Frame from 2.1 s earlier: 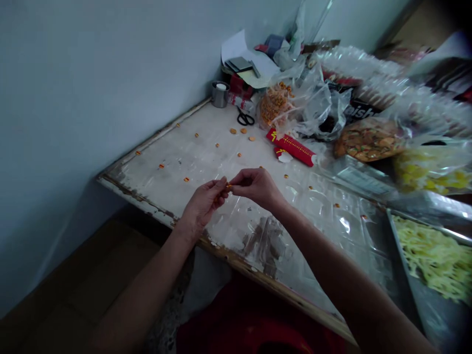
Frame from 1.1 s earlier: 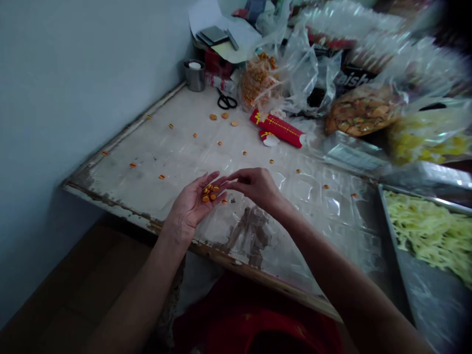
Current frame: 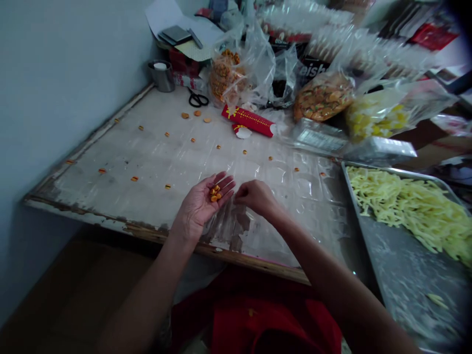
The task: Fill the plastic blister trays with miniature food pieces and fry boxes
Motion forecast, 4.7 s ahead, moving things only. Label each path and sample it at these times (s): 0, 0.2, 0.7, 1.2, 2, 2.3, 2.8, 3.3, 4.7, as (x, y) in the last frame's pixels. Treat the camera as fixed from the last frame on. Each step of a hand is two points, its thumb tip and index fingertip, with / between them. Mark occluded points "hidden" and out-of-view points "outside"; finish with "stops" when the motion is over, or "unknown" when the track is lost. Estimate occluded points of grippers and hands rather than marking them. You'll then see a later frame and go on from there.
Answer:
handful of miniature burgers: (215, 193) (214, 195) (259, 187) (249, 185) (257, 191) (257, 190) (258, 189) (290, 191) (315, 207)
left hand: (217, 178)/(224, 173) (217, 180)/(225, 174) (258, 173)/(272, 171) (251, 172)/(255, 171) (260, 181)/(263, 178) (261, 180)/(263, 177) (261, 178)/(265, 174) (301, 183)/(305, 180) (325, 195)/(334, 195)
right hand: (236, 199)/(236, 198) (234, 197)/(241, 192) (267, 196)/(257, 189) (275, 208)/(270, 205) (272, 209)/(267, 210) (273, 208)/(267, 210) (273, 204)/(268, 205) (303, 205)/(288, 203) (356, 228)/(344, 224)

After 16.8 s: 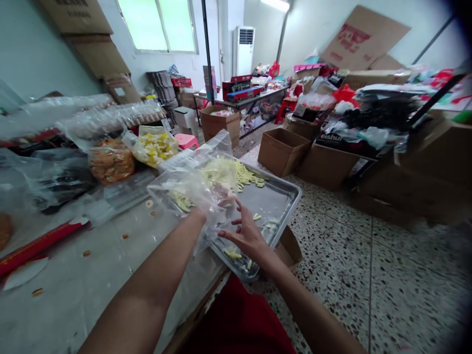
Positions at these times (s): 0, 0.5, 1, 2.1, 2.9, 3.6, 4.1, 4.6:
clear plastic bag of miniature fried eggs: (205, 187) (221, 198) (214, 192) (122, 249) stops
handful of miniature fried eggs: hidden hidden hidden (65, 276) (55, 267) (55, 269) (13, 294) outside
miniature fried egg: hidden hidden hidden (112, 242) (127, 225) hidden hidden (129, 225)
right hand: (220, 232)/(236, 199) (214, 230)/(233, 198) (226, 227)/(234, 208) (100, 242)/(110, 238) (122, 227)/(126, 223) (76, 245)/(81, 244) (79, 243)/(84, 239) (2, 274)/(26, 270)

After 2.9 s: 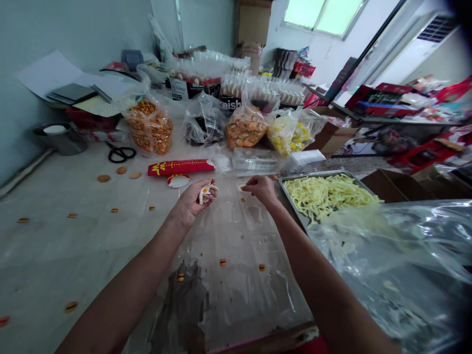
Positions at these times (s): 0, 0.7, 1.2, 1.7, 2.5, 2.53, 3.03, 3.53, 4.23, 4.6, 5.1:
handful of miniature fried eggs: (207, 193) (204, 194) (183, 195) (177, 199) (147, 218) (145, 220) (98, 229) (98, 231) (64, 231) (48, 238) outside
miniature fried egg: hidden hidden hidden hidden hidden hidden hidden hidden hidden (86, 228) (81, 202)
left hand: (210, 183)/(212, 182) (209, 183)/(211, 182) (191, 184)/(195, 177) (183, 183)/(182, 185) (154, 200)/(154, 198) (151, 201)/(151, 200) (111, 217)/(111, 210) (109, 212)/(107, 214) (67, 223)/(67, 211) (46, 229)/(35, 222) outside
right hand: (242, 188)/(245, 187) (222, 185)/(223, 185) (212, 181)/(217, 180) (190, 179)/(195, 183) (158, 197)/(162, 196) (158, 197)/(162, 196) (163, 199)/(161, 203) (123, 202)/(121, 203) (63, 227)/(73, 223) (87, 225)/(83, 223) (81, 202)/(83, 201)

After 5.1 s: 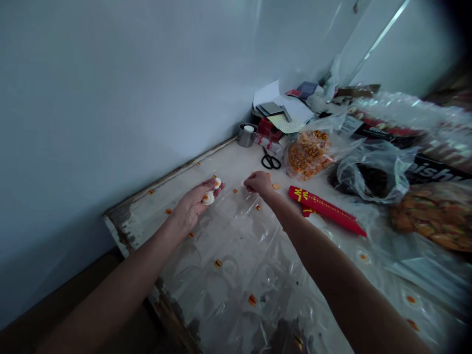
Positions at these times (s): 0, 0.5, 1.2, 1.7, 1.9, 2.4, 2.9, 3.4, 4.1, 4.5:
handful of miniature fried eggs: (209, 196) (214, 199) (198, 186) (192, 196) (172, 184) (162, 191) (117, 223) (134, 231) (145, 225) (169, 235)
miniature fried egg: hidden hidden hidden (206, 181) (213, 160) hidden hidden hidden hidden hidden
left hand: (217, 183)/(218, 180) (223, 181)/(221, 183) (203, 175)/(203, 168) (204, 179)/(201, 180) (183, 167)/(180, 167) (178, 176)/(177, 177) (124, 214)/(124, 201) (156, 210)/(153, 210) (139, 201)/(152, 198) (173, 211)/(177, 210)
right hand: (244, 183)/(247, 184) (229, 181)/(229, 178) (199, 188)/(203, 187) (208, 178)/(214, 178) (211, 158)/(214, 157) (184, 166)/(187, 169) (167, 184)/(166, 187) (151, 203)/(148, 204) (164, 204)/(168, 205) (182, 213)/(187, 210)

